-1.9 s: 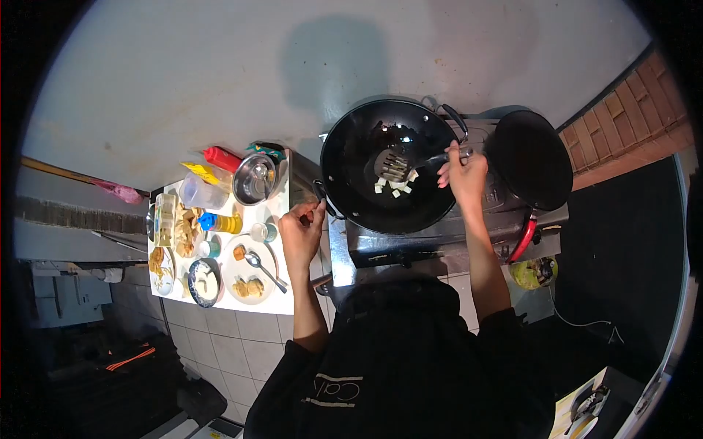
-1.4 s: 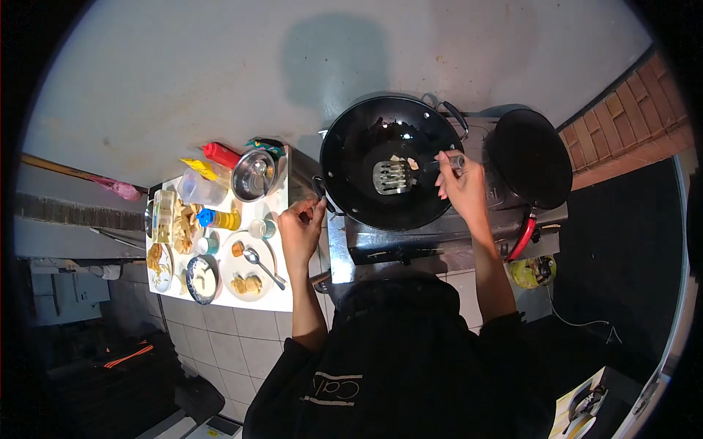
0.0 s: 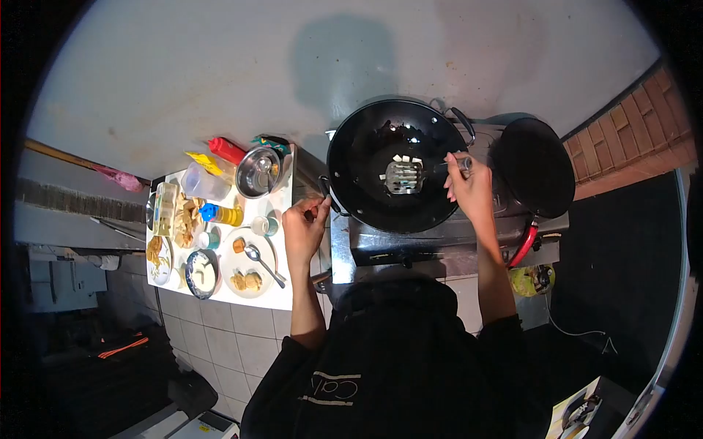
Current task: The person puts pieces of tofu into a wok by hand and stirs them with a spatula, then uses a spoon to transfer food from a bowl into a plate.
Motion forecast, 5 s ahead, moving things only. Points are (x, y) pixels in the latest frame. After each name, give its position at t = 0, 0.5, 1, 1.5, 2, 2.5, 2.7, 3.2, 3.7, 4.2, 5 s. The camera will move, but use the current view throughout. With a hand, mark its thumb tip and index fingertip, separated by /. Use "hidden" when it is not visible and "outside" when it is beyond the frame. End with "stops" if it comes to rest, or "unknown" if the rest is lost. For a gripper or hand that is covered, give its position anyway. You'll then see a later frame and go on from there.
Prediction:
slotted metal spatula: (423, 172) (426, 167) (416, 170) (445, 157) (436, 154) (440, 155) (421, 166) (431, 161) (416, 159) (415, 158) (420, 161)
white tofu cubes: (400, 170) (395, 177) (406, 174) (404, 171) (394, 174) (394, 175) (393, 174) (393, 170) (385, 171) (389, 169) (392, 169)
right hand: (450, 152)/(446, 159) (449, 154)/(447, 160) (436, 155)/(436, 159) (460, 143)/(463, 151) (446, 142)/(449, 148) (456, 144)/(458, 150) (437, 150)/(441, 158) (447, 151)/(450, 152) (429, 129)/(439, 143) (429, 165)/(428, 156) (445, 148)/(443, 151)

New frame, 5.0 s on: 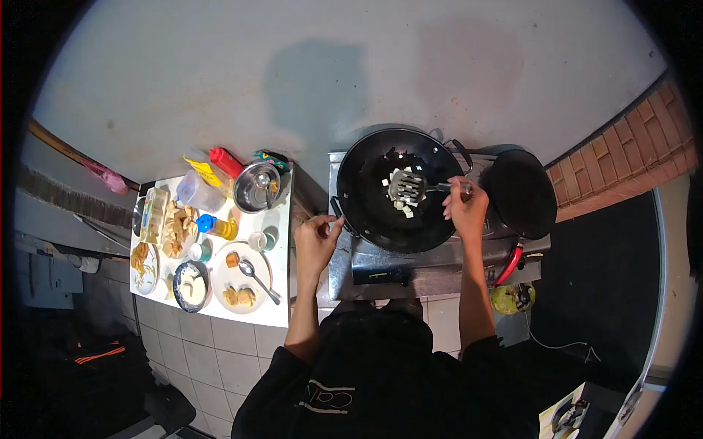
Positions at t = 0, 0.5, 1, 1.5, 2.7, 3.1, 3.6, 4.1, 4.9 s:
slotted metal spatula: (426, 188) (417, 195) (430, 201) (432, 191) (444, 192) (444, 188) (416, 198) (433, 200) (421, 188)
right hand: (450, 177)/(447, 180) (447, 181)/(440, 191) (465, 187)/(458, 197) (461, 187)/(454, 191) (471, 178)/(467, 189) (455, 167)/(459, 177) (427, 206)/(428, 195) (458, 194)/(457, 195) (458, 174)/(450, 182)

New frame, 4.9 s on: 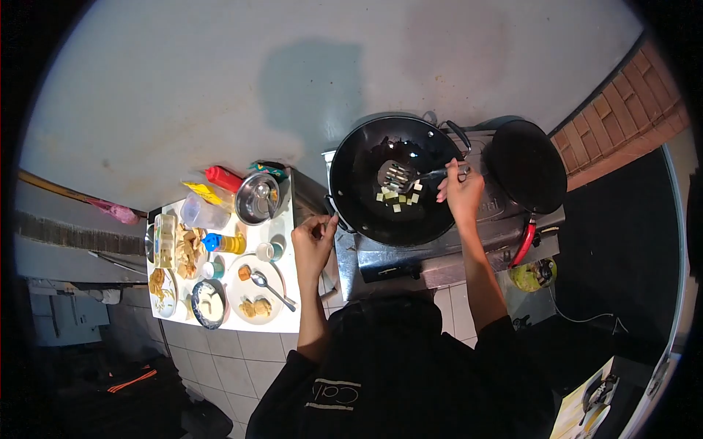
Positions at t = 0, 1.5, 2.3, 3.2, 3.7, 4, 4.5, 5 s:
slotted metal spatula: (416, 177) (426, 191) (421, 179) (431, 167) (423, 167) (403, 175) (415, 188) (397, 171)
white tofu cubes: (398, 195) (404, 189) (403, 192) (409, 185) (397, 186) (390, 193) (392, 181) (403, 188)
right hand: (452, 156)/(445, 166) (452, 164)/(451, 180) (443, 161)/(441, 171) (460, 147)/(456, 154) (439, 156)/(441, 158) (425, 171)/(426, 167) (433, 190)/(432, 181) (428, 150)/(426, 161)

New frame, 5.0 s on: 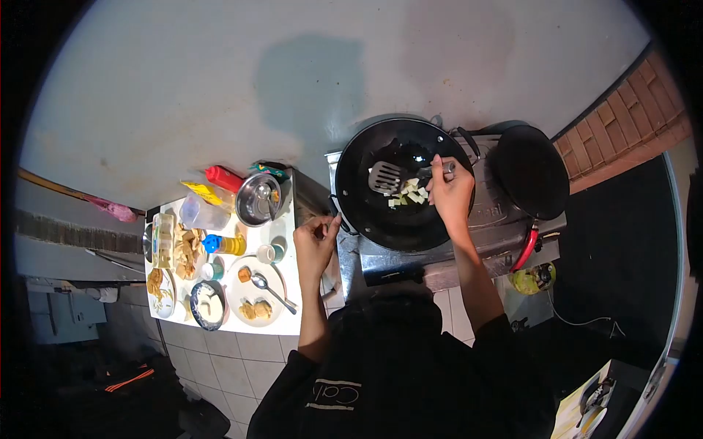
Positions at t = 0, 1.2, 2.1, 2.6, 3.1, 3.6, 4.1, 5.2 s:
slotted metal spatula: (404, 176) (443, 174) (439, 178) (429, 179) (433, 182) (435, 181) (446, 161) (441, 148)
right hand: (437, 155)/(433, 167) (461, 162)/(463, 166) (453, 153)/(457, 160) (452, 155)/(455, 163) (455, 162)/(458, 170) (459, 161)/(460, 166) (463, 158)/(464, 156) (457, 148)/(461, 143)

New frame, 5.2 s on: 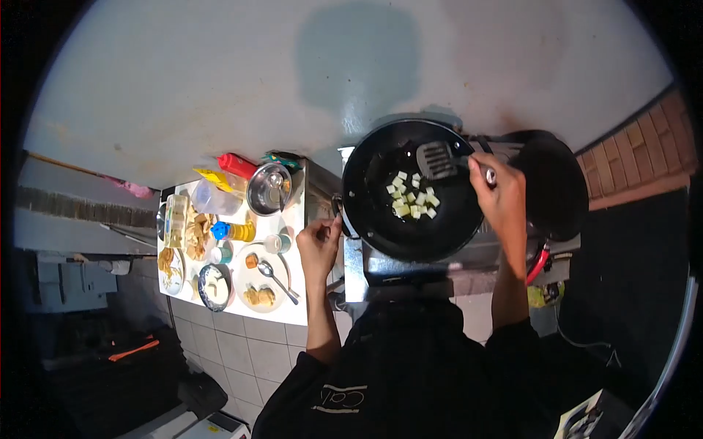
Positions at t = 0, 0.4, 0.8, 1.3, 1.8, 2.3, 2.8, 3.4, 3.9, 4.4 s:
slotted metal spatula: (451, 162) (454, 189) (432, 194) (430, 197) (456, 199) (436, 199) (439, 208) (438, 203) (434, 205) (431, 204)
white tofu cubes: (412, 198) (412, 198) (405, 197) (406, 205) (402, 205) (407, 203) (408, 213) (403, 207) (411, 204) (409, 205)
right hand: (469, 165)/(473, 159) (469, 182)/(475, 178) (450, 170)/(453, 178) (446, 202)/(448, 193) (470, 206)/(473, 195) (447, 188)/(449, 185) (454, 220)/(457, 210) (462, 199)/(460, 198) (459, 200)/(457, 199) (455, 193)/(453, 194)

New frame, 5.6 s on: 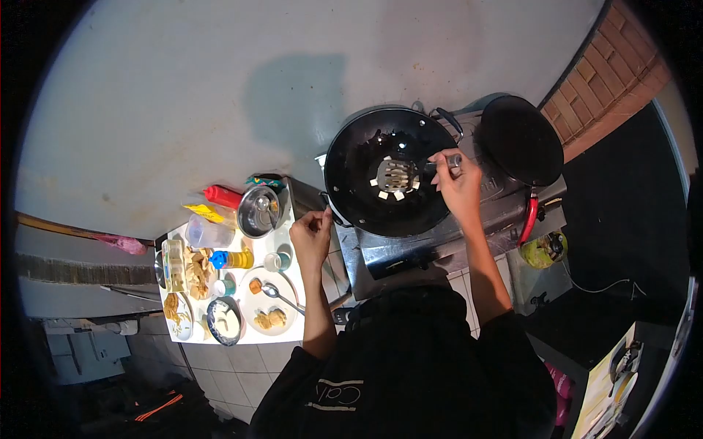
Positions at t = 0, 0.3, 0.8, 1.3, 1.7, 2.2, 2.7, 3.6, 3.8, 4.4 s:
slotted metal spatula: (414, 171) (409, 166) (431, 169) (426, 170) (429, 169) (430, 169) (414, 181) (404, 199) (399, 186) (308, 169)
left hand: (330, 206)/(325, 215) (329, 207)/(325, 214) (329, 207)/(325, 215) (328, 207)/(325, 215) (329, 207)/(325, 214) (329, 207)/(325, 214) (330, 207)/(325, 214) (330, 208)/(326, 214) (327, 214)/(323, 215) (278, 266)/(275, 260)
right hand: (438, 151)/(434, 156) (430, 149)/(430, 152) (450, 156)/(448, 158) (444, 158)/(442, 159) (457, 150)/(454, 154) (465, 154)/(460, 156) (449, 167)/(445, 168) (431, 194)/(428, 190) (435, 180)/(433, 177) (358, 159)/(347, 160)

